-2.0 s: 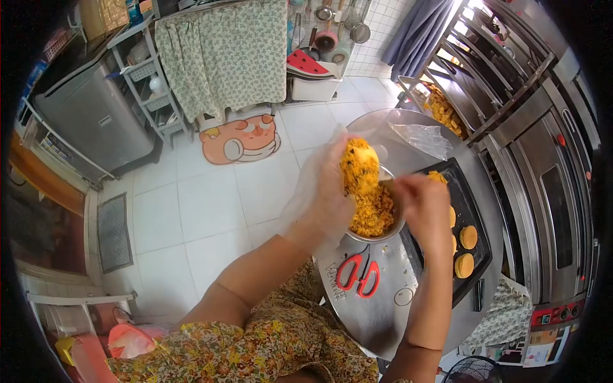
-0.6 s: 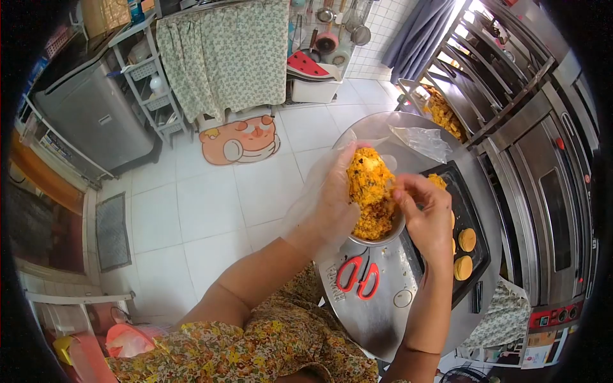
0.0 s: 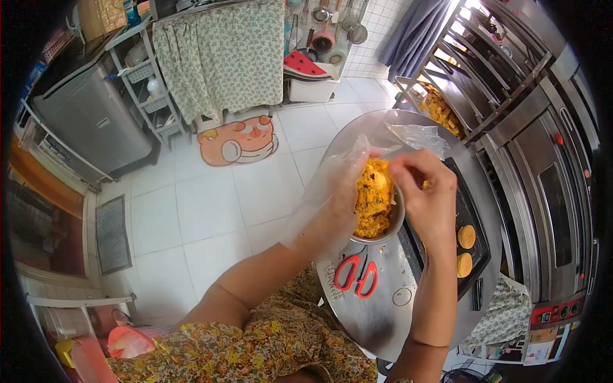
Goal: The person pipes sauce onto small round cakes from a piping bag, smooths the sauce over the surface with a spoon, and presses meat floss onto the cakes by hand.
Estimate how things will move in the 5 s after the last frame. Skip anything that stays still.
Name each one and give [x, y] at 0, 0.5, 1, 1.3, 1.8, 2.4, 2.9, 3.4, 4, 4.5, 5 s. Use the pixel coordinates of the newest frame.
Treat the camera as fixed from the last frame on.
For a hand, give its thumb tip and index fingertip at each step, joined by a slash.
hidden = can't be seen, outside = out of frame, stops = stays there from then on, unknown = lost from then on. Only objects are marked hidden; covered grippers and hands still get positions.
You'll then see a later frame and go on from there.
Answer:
piping bag of yellow sauce: [424, 234] [424, 234] [424, 234] [424, 234] [430, 231] [477, 192] [453, 154] [447, 140] [432, 129] [435, 131] [481, 132]
left hand: [359, 192]/[377, 149] [352, 197]/[369, 150] [354, 191]/[376, 144] [357, 195]/[372, 139] [363, 196]/[378, 157] [355, 195]/[372, 139] [347, 188]/[364, 136] [362, 186]/[366, 141] [366, 180]/[364, 144] [355, 189]/[362, 138] [376, 210]/[377, 146]
right hand: [399, 168]/[397, 163] [404, 185]/[382, 162] [408, 202]/[386, 172] [428, 191]/[419, 166] [432, 242]/[433, 235] [485, 195]/[475, 181] [465, 141]/[455, 134] [456, 116]/[436, 128] [429, 109]/[416, 123] [426, 109]/[412, 119] [483, 104]/[459, 115]

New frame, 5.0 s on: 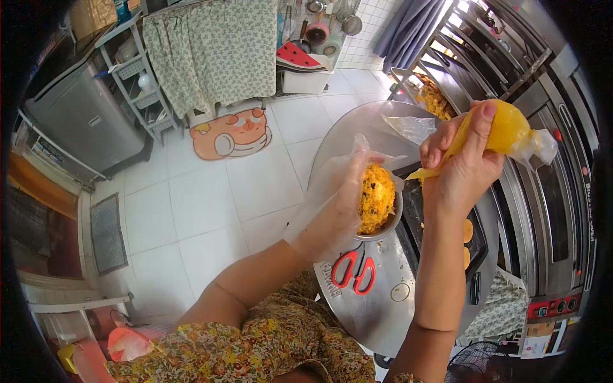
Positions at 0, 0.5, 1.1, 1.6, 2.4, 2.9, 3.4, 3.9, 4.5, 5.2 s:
round cake coated in meat floss: [376, 191] [354, 179] [340, 165] [370, 183] [367, 182] [367, 183] [367, 183] [356, 174] [355, 175] [369, 188]
piping bag of yellow sauce: [490, 130] [428, 192] [415, 212] stops
left hand: [374, 206]/[376, 140] [360, 212]/[349, 142] [346, 174]/[327, 118] [354, 189]/[361, 134] [367, 196]/[354, 137] [360, 162]/[376, 150] [372, 180]/[365, 147] [356, 155]/[361, 142] [355, 173]/[349, 125] [370, 186]/[363, 140]
right hand: [490, 100]/[463, 109] [420, 194]/[432, 190] [376, 189]/[368, 182] [383, 182]/[386, 174] [390, 180]/[389, 178] [386, 194]/[389, 189] [389, 185]/[389, 180] [395, 200]/[391, 194] [407, 187]/[403, 175] [381, 179]/[380, 170]

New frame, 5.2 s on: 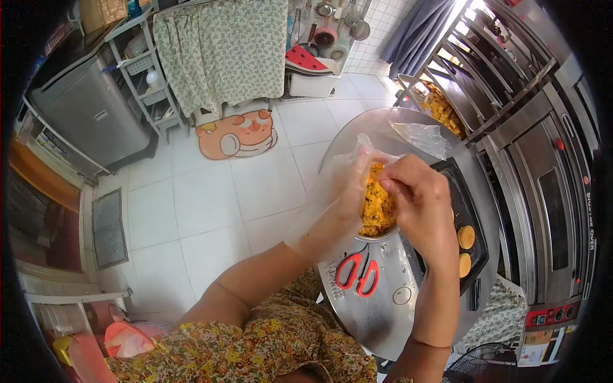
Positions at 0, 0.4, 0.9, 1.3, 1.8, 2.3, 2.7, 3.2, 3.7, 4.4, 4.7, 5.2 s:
round cake coated in meat floss: [376, 191] [380, 192] [374, 186] [366, 171] [371, 174] [371, 177] [364, 171] [360, 165] [370, 175] [369, 176] [371, 178] [377, 185]
left hand: [378, 190]/[372, 145] [379, 198]/[375, 149] [382, 189]/[372, 140] [369, 181]/[366, 139] [359, 156]/[372, 146] [373, 180]/[366, 136] [365, 180]/[363, 139] [357, 170]/[354, 129] [354, 146]/[372, 143] [373, 188]/[356, 137] [379, 193]/[358, 139] [390, 192]/[373, 142]
right hand: [389, 183]/[388, 174] [412, 175]/[412, 173] [400, 205]/[401, 190] [373, 220]/[368, 215] [393, 191]/[398, 187] [408, 180]/[405, 171] [404, 195]/[399, 187] [376, 198]/[378, 199] [402, 187]/[402, 184] [387, 191]/[388, 163] [411, 193]/[412, 166] [388, 196]/[396, 183]

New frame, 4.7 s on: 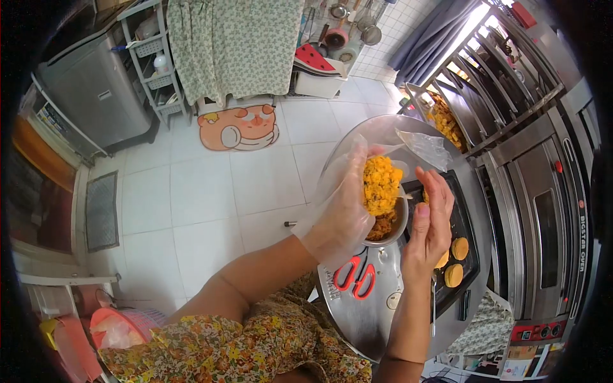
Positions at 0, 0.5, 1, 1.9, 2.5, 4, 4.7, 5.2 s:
round cake coated in meat floss: [381, 184] [386, 191] [396, 193] [386, 176] [386, 179] [383, 184] stops
left hand: [387, 199]/[372, 144] [398, 198]/[385, 149] [391, 177]/[389, 153] [378, 156]/[385, 146] [373, 146]/[381, 146] [363, 193]/[370, 138] [389, 187]/[389, 157] [389, 187]/[392, 163]
right hand: [419, 201]/[421, 175] [396, 203]/[405, 191] [388, 203]/[413, 179] [366, 218]/[366, 212] [400, 186]/[403, 182] [408, 203]/[398, 177] [407, 210]/[413, 202] [397, 209]/[403, 205]

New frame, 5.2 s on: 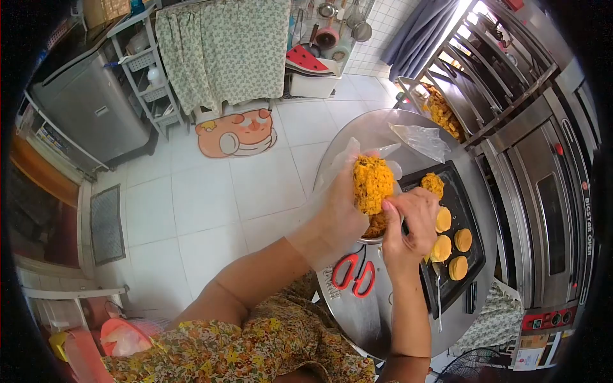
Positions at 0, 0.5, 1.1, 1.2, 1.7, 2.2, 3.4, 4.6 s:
round cake coated in meat floss: [373, 183] [372, 185] [378, 187] [380, 187] [403, 178] [381, 185] [364, 169] [373, 176]
left hand: [379, 181]/[381, 157] [365, 173]/[364, 146] [377, 195]/[372, 151] [378, 188]/[377, 157] [386, 191]/[388, 157] [389, 205]/[380, 155] [362, 174]/[355, 138] [367, 165]/[369, 143]
right hand: [388, 204]/[393, 200] [383, 218]/[390, 188] [391, 193]/[402, 170] [387, 196]/[406, 166] [400, 196]/[422, 157] [410, 204]/[430, 172] [370, 214]/[364, 210] [388, 195]/[387, 191]

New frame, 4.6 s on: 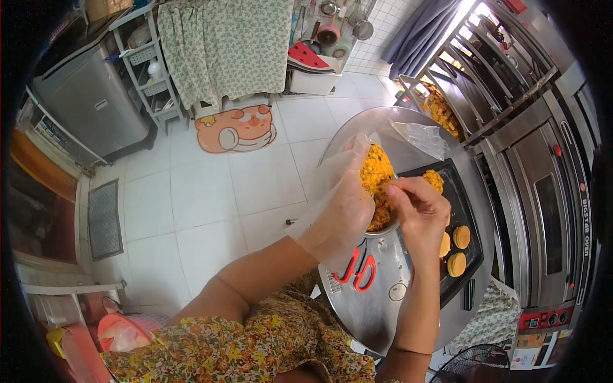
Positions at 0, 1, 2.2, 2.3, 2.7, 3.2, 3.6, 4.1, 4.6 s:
round cake coated in meat floss: [376, 170] [380, 173] [410, 178] [412, 175] [407, 171] [416, 172] [381, 180] [375, 182] [381, 186]
left hand: [370, 159]/[372, 138] [364, 151]/[380, 143] [376, 150]/[380, 145] [378, 160]/[377, 144] [378, 185]/[387, 155] [370, 184]/[369, 153] [378, 190]/[382, 159] [368, 164]/[379, 151] [361, 155]/[384, 159]
right hand: [391, 189]/[390, 185] [398, 199]/[404, 178] [433, 174]/[418, 152] [437, 173]/[422, 150] [395, 183]/[425, 144] [444, 167]/[425, 152] [375, 195]/[396, 149] [413, 199]/[416, 175] [404, 199]/[413, 186]

